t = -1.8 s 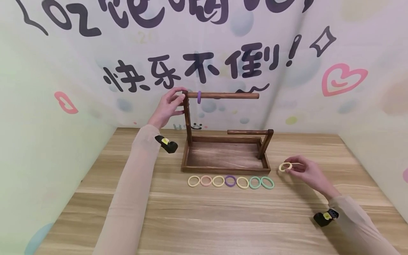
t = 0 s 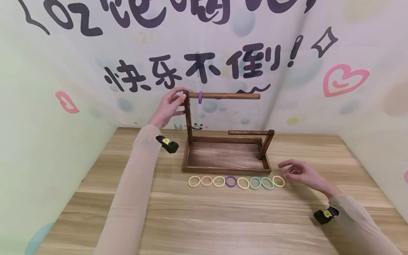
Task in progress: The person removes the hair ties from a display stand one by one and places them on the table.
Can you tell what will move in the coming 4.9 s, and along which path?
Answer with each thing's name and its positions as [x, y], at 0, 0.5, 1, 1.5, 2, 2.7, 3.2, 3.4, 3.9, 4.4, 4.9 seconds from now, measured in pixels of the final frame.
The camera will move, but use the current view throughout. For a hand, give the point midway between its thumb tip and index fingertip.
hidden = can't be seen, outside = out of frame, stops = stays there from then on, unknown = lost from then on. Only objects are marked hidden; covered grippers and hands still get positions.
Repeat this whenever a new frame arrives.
right hand: [280, 171] [280, 161] [284, 144] [280, 127] [272, 116] [262, 103] [253, 102] [248, 101] [233, 97] [220, 96] [206, 96]

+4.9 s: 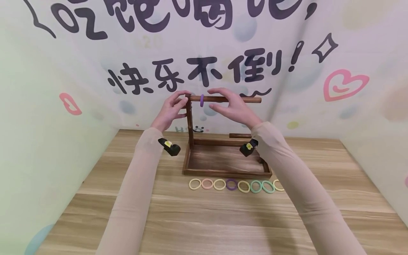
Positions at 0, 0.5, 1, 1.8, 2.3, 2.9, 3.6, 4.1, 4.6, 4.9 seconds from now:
purple hair tie: [202, 101] [202, 101] [202, 100] [204, 98] [209, 95] [215, 96] [227, 97] [237, 97] [245, 97] [250, 98]
right hand: [208, 99] [201, 98] [200, 98] [202, 97] [207, 96] [214, 96] [225, 96] [235, 97] [243, 98] [248, 98]

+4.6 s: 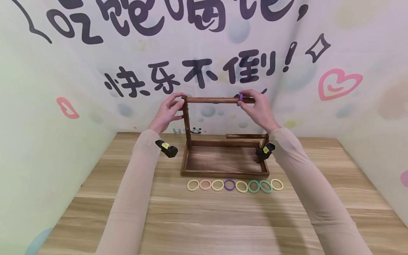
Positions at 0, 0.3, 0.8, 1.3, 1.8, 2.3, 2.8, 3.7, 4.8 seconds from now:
purple hair tie: [240, 98] [245, 98] [253, 100] [259, 101] [263, 106] [269, 116] [276, 126] [283, 145] [284, 174]
right hand: [238, 98] [243, 99] [250, 99] [257, 100] [262, 104] [269, 115] [275, 124] [282, 144] [284, 173]

